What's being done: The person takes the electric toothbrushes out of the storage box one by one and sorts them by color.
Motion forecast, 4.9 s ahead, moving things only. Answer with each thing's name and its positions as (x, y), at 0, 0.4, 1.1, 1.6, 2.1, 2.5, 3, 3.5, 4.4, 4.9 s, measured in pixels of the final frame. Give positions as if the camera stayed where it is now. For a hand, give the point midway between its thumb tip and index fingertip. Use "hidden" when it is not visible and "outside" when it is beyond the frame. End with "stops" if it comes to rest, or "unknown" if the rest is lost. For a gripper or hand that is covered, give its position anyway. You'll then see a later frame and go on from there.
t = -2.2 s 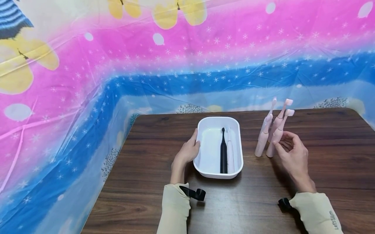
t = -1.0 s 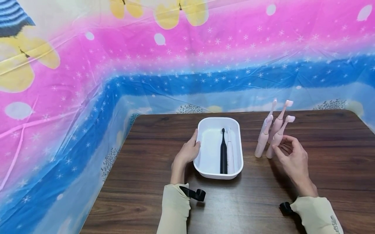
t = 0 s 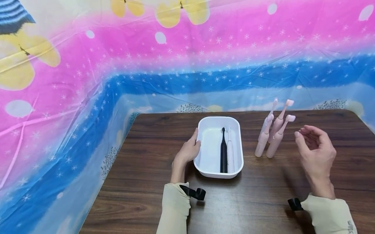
black electric toothbrush: (224, 151) (224, 151) (224, 151) (224, 151) (224, 151) (224, 151) (224, 151) (222, 151) (215, 152) (215, 151)
right hand: (291, 129) (293, 125) (250, 125) (229, 128) (221, 133) (216, 138) (214, 143) (215, 145) (210, 151) (211, 149)

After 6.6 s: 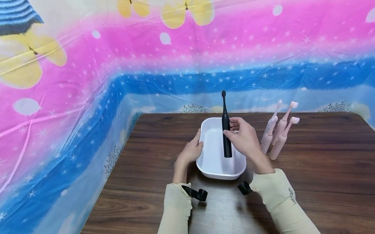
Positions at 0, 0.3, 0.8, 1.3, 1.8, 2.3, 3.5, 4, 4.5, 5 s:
black electric toothbrush: (226, 127) (230, 122) (240, 116) (254, 110) (262, 105) (288, 97) (325, 108) (319, 117) (314, 123) (308, 127)
right hand: (221, 125) (226, 121) (235, 115) (247, 110) (255, 107) (280, 100) (315, 111) (309, 119) (304, 124) (299, 127)

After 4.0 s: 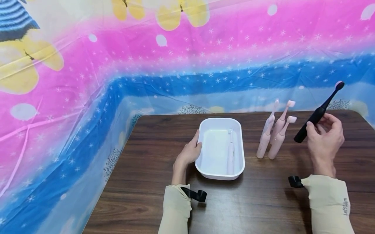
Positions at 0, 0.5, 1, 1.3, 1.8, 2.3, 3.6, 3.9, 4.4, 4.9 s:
black electric toothbrush: (316, 116) (311, 121) (305, 126) (305, 127) (300, 128) (300, 131) (299, 131) (300, 123) stops
right hand: (307, 118) (301, 123) (297, 126) (296, 127) (292, 129) (292, 131) (295, 130) (300, 126) (310, 116) (312, 109)

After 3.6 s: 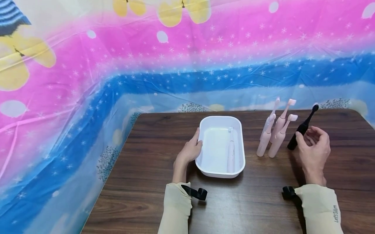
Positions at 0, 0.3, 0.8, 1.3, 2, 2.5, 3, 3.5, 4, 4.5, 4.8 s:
black electric toothbrush: (302, 129) (304, 120) stops
right hand: (295, 129) (301, 125) (311, 115) (313, 107) (270, 108) (242, 119) (229, 125) (223, 133) (221, 139) (221, 147) (222, 150)

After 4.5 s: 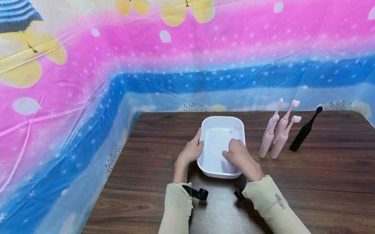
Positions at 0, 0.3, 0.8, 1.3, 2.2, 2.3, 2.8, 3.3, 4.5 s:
white electric toothbrush: (233, 151) (231, 152) (228, 151) (222, 151) (223, 137) (223, 135) (227, 128) (238, 119) (306, 104)
right hand: (222, 150) (223, 152) (222, 153) (220, 152) (218, 135) (219, 134) (223, 128) (233, 121) (294, 112)

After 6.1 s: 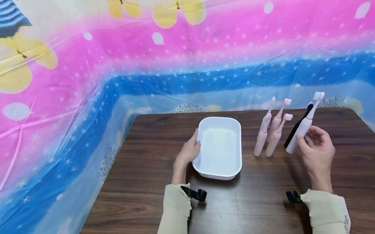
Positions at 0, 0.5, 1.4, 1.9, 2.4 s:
white electric toothbrush: (304, 126) (300, 134) (295, 139) (296, 140) hidden
right hand: (294, 130) (290, 138) (285, 142) (285, 145) unknown

